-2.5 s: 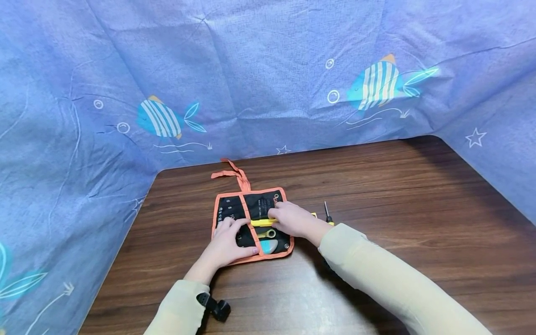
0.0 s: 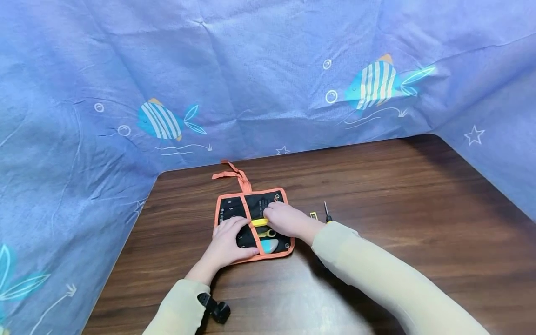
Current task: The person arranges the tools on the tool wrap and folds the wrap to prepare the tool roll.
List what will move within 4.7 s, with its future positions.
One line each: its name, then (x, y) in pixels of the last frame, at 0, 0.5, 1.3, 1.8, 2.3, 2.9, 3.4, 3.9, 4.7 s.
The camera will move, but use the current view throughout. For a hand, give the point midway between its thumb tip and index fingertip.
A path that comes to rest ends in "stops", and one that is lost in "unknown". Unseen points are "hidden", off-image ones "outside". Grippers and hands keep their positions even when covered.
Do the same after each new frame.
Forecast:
yellow-handled screwdriver: (329, 219) (329, 219) (329, 219) (329, 219) (329, 219) (329, 219) (335, 233) (338, 228) (347, 215)
left hand: (255, 236) (256, 235) (253, 231) (253, 224) stops
right hand: (267, 224) (263, 225) (266, 228) (280, 221) (313, 221) (337, 232) (336, 234) (341, 231) (358, 226)

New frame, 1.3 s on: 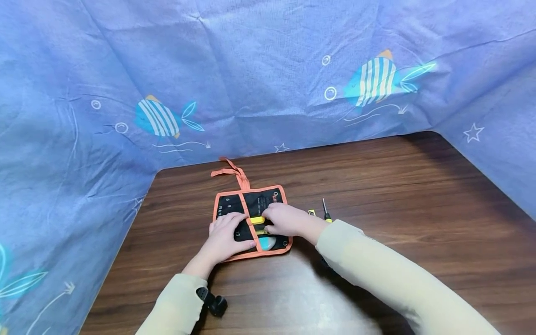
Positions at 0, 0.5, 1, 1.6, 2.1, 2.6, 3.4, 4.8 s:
yellow-handled screwdriver: (327, 219) (327, 219) (327, 219) (327, 219) (330, 230) (334, 226) (345, 212) (309, 201)
right hand: (264, 225) (278, 219) (311, 218) (335, 229) (334, 232) (339, 229) (356, 223) (319, 206)

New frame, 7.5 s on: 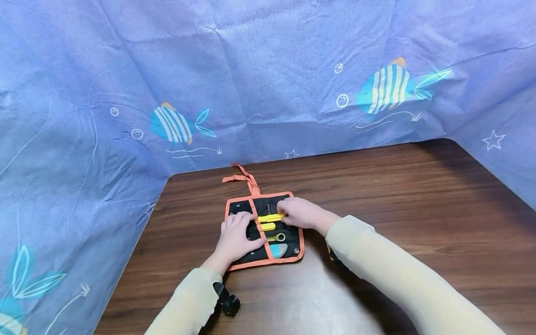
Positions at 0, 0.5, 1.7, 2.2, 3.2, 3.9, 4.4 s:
right hand: (281, 220) (278, 219) (276, 220) (272, 220) (272, 223) (278, 216) (309, 223)

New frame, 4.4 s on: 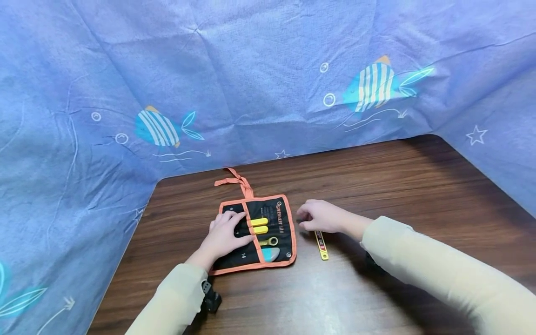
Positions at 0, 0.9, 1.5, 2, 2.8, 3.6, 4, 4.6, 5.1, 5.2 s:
flat yellow blade case: (321, 241) (325, 237) (329, 223) (316, 212) (283, 207) (263, 211) (260, 213) (261, 212) stops
right hand: (299, 224) (325, 238) (336, 232) (330, 219) (292, 209) (272, 211) (268, 213) (268, 212) (279, 211) (278, 210)

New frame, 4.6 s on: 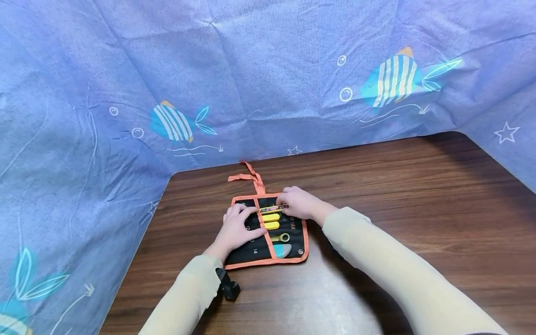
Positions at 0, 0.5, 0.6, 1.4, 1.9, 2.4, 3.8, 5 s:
right hand: (279, 209) (292, 207) (290, 207) (287, 207) (289, 210) (274, 212) (275, 213) (296, 234)

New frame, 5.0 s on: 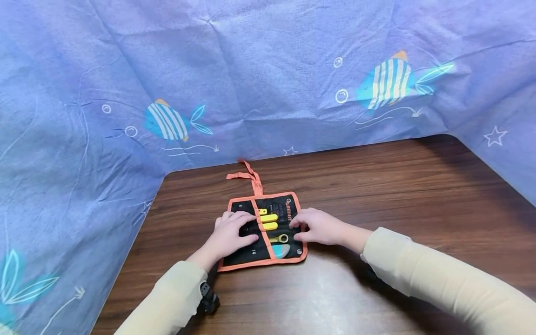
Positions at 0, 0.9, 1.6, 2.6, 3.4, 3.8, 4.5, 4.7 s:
left hand: (257, 228) (262, 260) (257, 238) (259, 239) (260, 238) stops
right hand: (292, 235) (283, 254) (277, 247) (278, 236) stops

